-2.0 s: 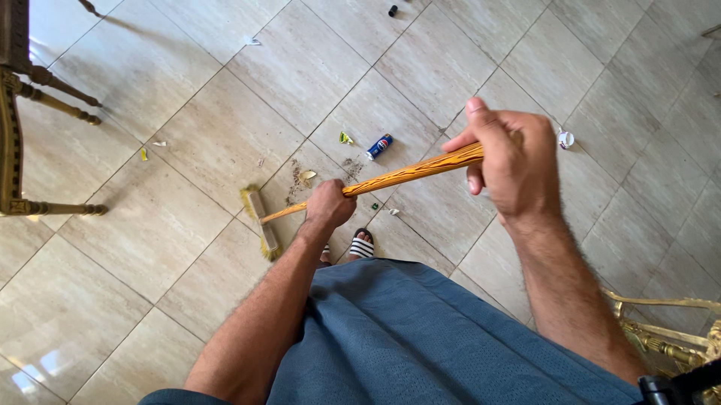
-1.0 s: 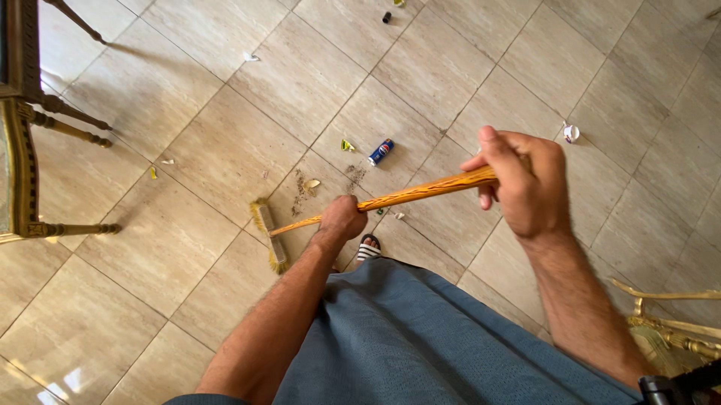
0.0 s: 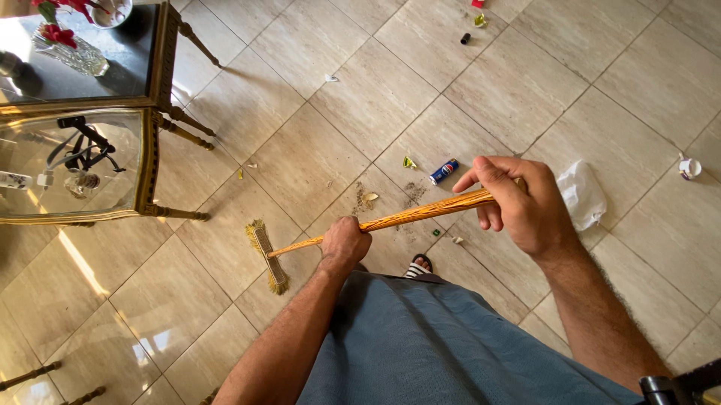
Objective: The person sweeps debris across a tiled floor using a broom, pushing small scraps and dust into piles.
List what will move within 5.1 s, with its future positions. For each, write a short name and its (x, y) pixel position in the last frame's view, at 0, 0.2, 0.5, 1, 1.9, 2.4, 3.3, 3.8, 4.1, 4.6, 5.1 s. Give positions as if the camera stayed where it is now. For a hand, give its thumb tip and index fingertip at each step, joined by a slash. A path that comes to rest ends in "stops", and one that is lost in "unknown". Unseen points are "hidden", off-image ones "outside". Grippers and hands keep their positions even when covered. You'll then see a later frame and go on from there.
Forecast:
broom with orange wood-grain handle: (374, 224) (365, 223) (350, 220) (313, 203) (231, 214) (239, 214) (359, 175) (330, 194) (375, 181) (364, 175) (382, 187)
small yellow-green scrap: (240, 173) (240, 173) (240, 173) (240, 173) (240, 173) (240, 173) hidden hidden (261, 206) (287, 181) (287, 181)
tiny white scrap: (252, 165) (252, 165) (252, 165) (252, 165) (252, 165) (252, 165) (252, 165) (252, 165) (270, 167) (319, 172) (317, 167)
left hand: (361, 235)/(357, 232) (354, 233)/(349, 232) (343, 227)/(337, 223) (309, 206)/(306, 203) (234, 222)/(225, 217) (244, 221)/(233, 213) (362, 183)/(350, 179) (326, 199)/(318, 193) (371, 185)/(364, 186) (359, 181)/(354, 184) (379, 192)/(371, 191)
right hand: (479, 160)/(459, 193) (466, 165)/(447, 195) (451, 175)/(429, 203) (408, 178)/(386, 199) (279, 193)/(271, 207) (283, 195)/(274, 207) (477, 116)/(457, 145) (410, 144)/(399, 171) (486, 117)/(475, 157) (494, 103)/(469, 142) (492, 121)/(471, 162)

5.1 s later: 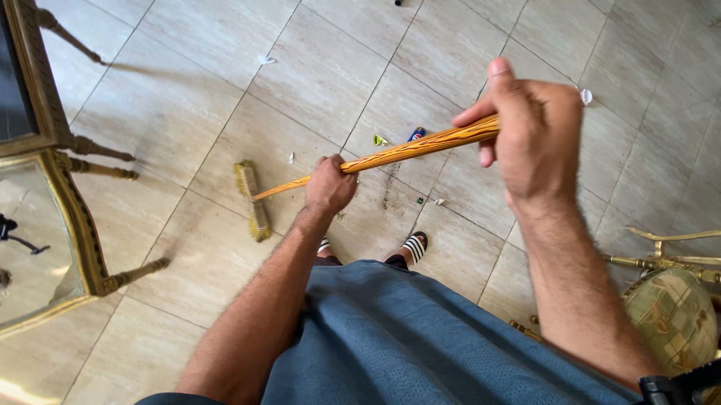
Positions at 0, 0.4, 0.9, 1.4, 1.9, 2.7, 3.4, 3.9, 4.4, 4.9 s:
broom with orange wood-grain handle: (360, 164) (396, 159) (316, 185) (391, 159) (313, 201) (359, 170) (306, 216) (389, 169) (373, 180) (403, 185)
small yellow-green scrap: (266, 177) (266, 177) (266, 177) (266, 177) (266, 177) (266, 177) (266, 177) (289, 173) (367, 160) (367, 160)
left hand: (352, 170)/(342, 170) (390, 167)/(375, 171) (305, 195)/(299, 193) (384, 168)/(370, 170) (304, 209)/(295, 213) (347, 178)/(336, 176) (301, 226)/(293, 227) (378, 177)/(366, 180) (360, 188)/(349, 188) (383, 192)/(371, 190)
right hand: (497, 73)/(471, 124) (653, 30)/(580, 99) (424, 117)/(392, 157) (612, 35)/(549, 109) (405, 123)/(378, 157) (494, 87)/(451, 135) (366, 147)/(346, 186) (533, 69)/(490, 130) (524, 106)/(470, 151) (541, 144)/(501, 174)

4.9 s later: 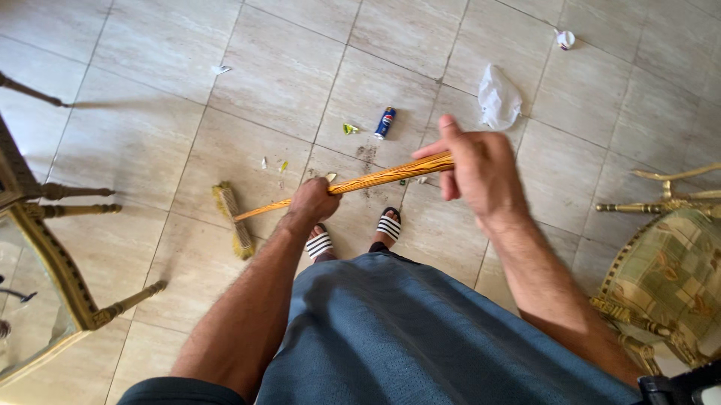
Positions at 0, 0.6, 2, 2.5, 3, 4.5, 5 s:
broom with orange wood-grain handle: (344, 187) (407, 179) (321, 195) (413, 167) (382, 173) (311, 209) (409, 179)
left hand: (337, 193)/(326, 193) (397, 188)/(380, 178) (314, 202)/(304, 204) (400, 174)/(389, 174) (365, 182)/(356, 184) (301, 218)/(290, 212) (388, 187)/(382, 182)
right hand: (445, 127)/(420, 162) (616, 97)/(556, 149) (419, 142)/(396, 173) (575, 103)/(528, 141) (531, 112)/(481, 149) (397, 150)/(374, 183) (562, 98)/(513, 145)

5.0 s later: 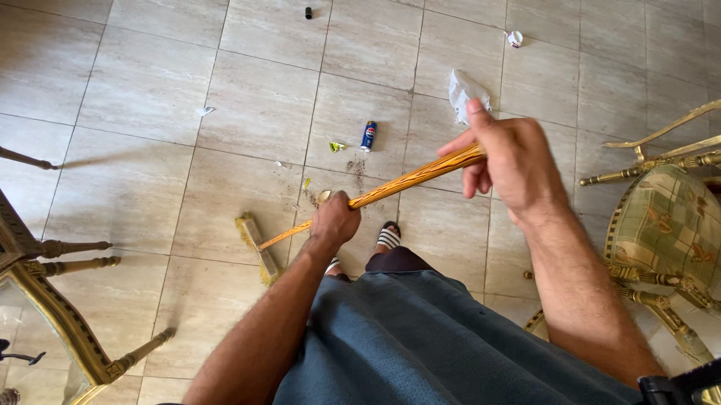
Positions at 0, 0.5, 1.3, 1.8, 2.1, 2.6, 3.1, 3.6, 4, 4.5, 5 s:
broom with orange wood-grain handle: (363, 200) (343, 215) (264, 235) (249, 226) (283, 216) (363, 211) (246, 215) (310, 206) (364, 197) (260, 177) (337, 180)
crumpled white paper scrap: (206, 110) (206, 110) (206, 110) (206, 110) (206, 110) (206, 110) (206, 110) (206, 110) (206, 110) (206, 110) (235, 130)
left hand: (353, 207)/(347, 203) (336, 223)/(333, 221) (265, 246)/(262, 245) (251, 228)/(245, 230) (279, 221)/(275, 219) (353, 218)/(347, 214) (240, 220)/(237, 223) (302, 207)/(298, 206) (361, 199)/(356, 198) (258, 177)/(253, 178) (334, 183)/(316, 160)
right hand: (473, 112)/(445, 158) (446, 115)/(418, 165) (331, 156)/(320, 193) (318, 180)/(300, 209) (369, 181)/(348, 208) (533, 174)/(487, 217) (334, 189)/(313, 206) (420, 171)/(389, 199) (546, 155)/(504, 203) (345, 171)/(323, 187) (449, 171)/(418, 192)

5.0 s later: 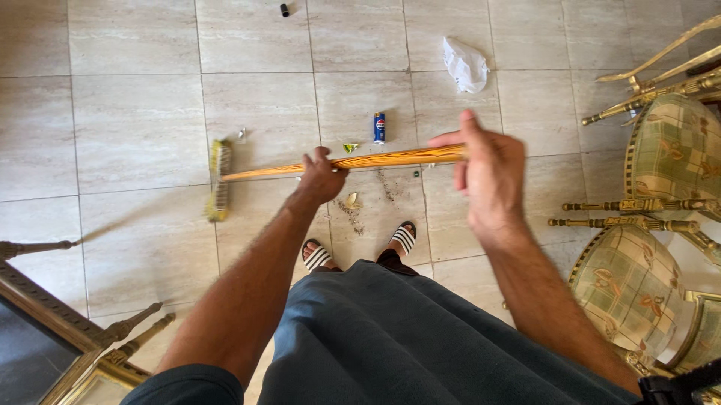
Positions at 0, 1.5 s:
broom with orange wood-grain handle: (351, 163) (373, 172)
crumpled white paper scrap: (241, 134) (264, 127)
left hand: (347, 169)/(324, 152) (372, 179)/(354, 186)
right hand: (468, 116)/(440, 149) (488, 95)/(474, 135)

